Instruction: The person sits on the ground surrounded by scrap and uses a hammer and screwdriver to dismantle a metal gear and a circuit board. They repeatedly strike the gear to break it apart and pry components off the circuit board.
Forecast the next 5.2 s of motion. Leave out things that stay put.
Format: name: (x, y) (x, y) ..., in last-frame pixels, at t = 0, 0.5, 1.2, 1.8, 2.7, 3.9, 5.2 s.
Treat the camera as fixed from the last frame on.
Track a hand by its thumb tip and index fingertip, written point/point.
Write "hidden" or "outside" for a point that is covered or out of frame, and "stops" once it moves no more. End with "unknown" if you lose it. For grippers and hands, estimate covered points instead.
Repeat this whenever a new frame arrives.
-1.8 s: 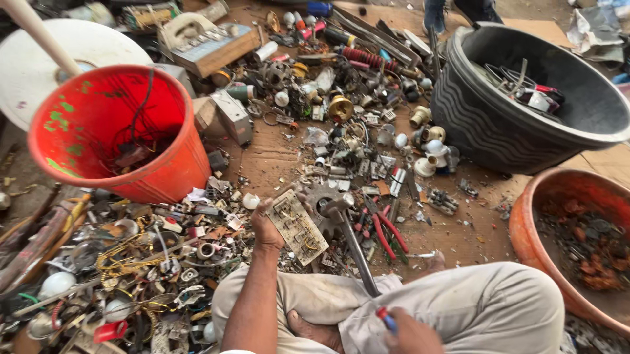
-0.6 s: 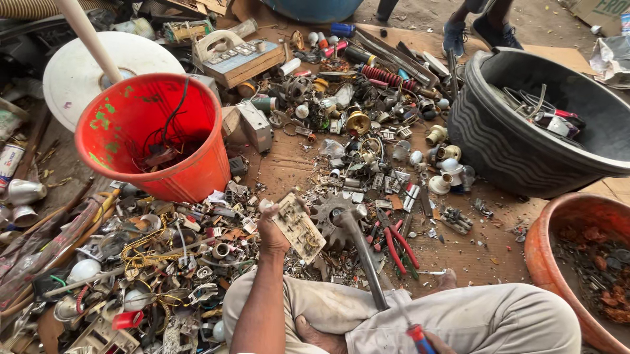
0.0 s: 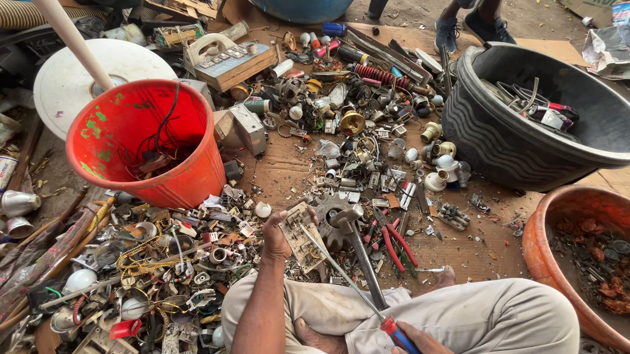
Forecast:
long screwdriver with blue and red handle: (366, 300) (381, 300) (383, 287) (380, 303) (390, 295) (389, 281) (393, 276)
left hand: (285, 214)/(308, 200) (294, 217)/(312, 206) (298, 217)/(316, 207) (309, 224)/(326, 222) (311, 236)/(326, 226) (307, 229)/(323, 217) (318, 231)/(330, 219)
right hand: (398, 349)/(400, 323) (431, 328)/(415, 332) (416, 329)/(424, 296) (412, 339)/(408, 330) (439, 326)/(429, 330) (425, 319)/(428, 286) (425, 301)/(430, 291)

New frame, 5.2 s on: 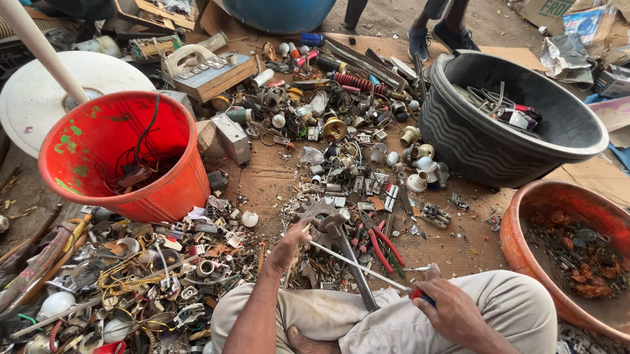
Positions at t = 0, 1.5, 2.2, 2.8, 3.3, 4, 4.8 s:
beige electrical socket board: (299, 252) (302, 255) (303, 257) (315, 259) (314, 258) (317, 261) (314, 265)
long screwdriver with blue and red handle: (384, 278) (379, 283) (384, 299) (380, 298) (361, 283) (385, 308) (385, 308)
left hand: (308, 238)/(319, 225) (310, 239)/(326, 225) (314, 242)/(332, 230) (301, 226)/(327, 218) stops
right hand: (416, 302)/(420, 291) (377, 293)/(387, 288) (370, 299)/(371, 301) (368, 294)/(370, 291) (344, 258)/(353, 231) (325, 252)/(329, 235) (336, 243)/(333, 241)

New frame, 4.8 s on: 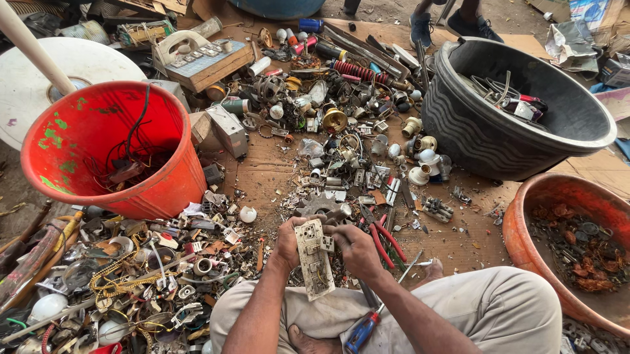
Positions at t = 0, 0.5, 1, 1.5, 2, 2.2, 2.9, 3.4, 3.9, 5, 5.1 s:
beige electrical socket board: (314, 260) (319, 261) (312, 255) (312, 256) (316, 280) (312, 273) (326, 275) (296, 253) (305, 258) (317, 259) (318, 259)
long screwdriver with blue and red handle: (386, 302) (386, 302) (386, 302) (386, 302) (386, 302) (386, 302) (404, 309) (380, 350) (380, 345) (405, 344) (404, 343)
left hand: (303, 219)/(326, 216) (306, 223)/(332, 218) (293, 222)/(321, 213) (296, 224)/(321, 214) (306, 228)/(326, 238) (289, 224)/(314, 229) (330, 274)/(337, 256) (286, 246)/(306, 238) (294, 252)/(318, 245) (315, 264)/(325, 241) (314, 266)/(329, 243)
right hand: (337, 237)/(333, 235) (350, 223)/(344, 227) (372, 235)/(372, 222) (430, 251)/(434, 237) (319, 240)/(318, 231) (332, 248)/(334, 239) (408, 347)/(405, 324) outside outside outside/(435, 353) outside

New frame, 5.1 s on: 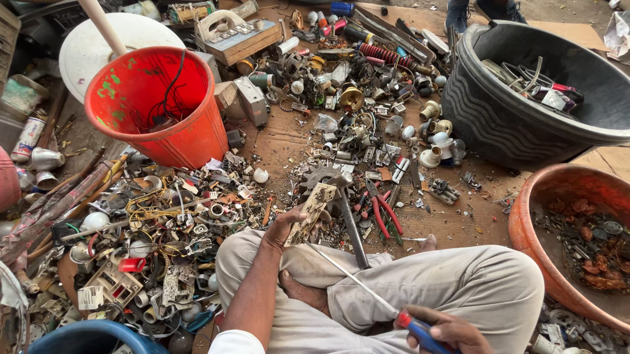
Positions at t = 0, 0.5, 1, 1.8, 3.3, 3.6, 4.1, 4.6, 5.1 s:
long screwdriver with blue and red handle: (379, 297) (373, 302) (378, 280) (383, 279) (386, 270) (385, 273) (383, 275) (381, 274) (381, 281)
right hand: (433, 333)/(406, 318) (398, 337)/(396, 324) (406, 313)/(403, 285) (414, 309)/(422, 299) (389, 276)/(392, 272) (383, 279)/(384, 266) (379, 281)/(382, 269) (375, 281)/(382, 273) (373, 284)/(379, 273)

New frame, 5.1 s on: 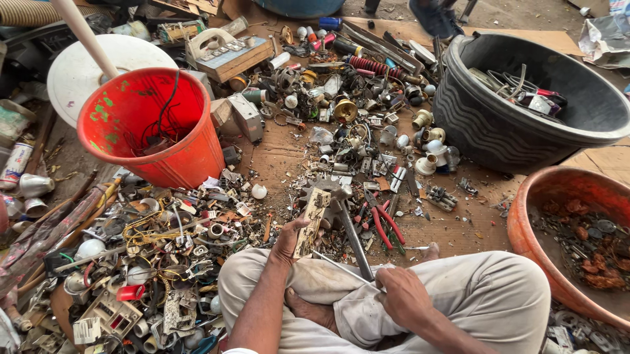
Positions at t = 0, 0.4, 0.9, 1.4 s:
beige electrical socket board: (311, 223) (301, 216) (313, 223) (312, 224)
long screwdriver with blue and red handle: (386, 293) (411, 278) (368, 278) (368, 278)
left hand: (307, 219)/(321, 209) (291, 209)/(314, 206) (305, 217)/(328, 219) (304, 213)/(329, 218)
right hand: (377, 295)/(382, 284) (404, 270)/(403, 263) (313, 258)/(312, 239) (334, 231)/(325, 225)

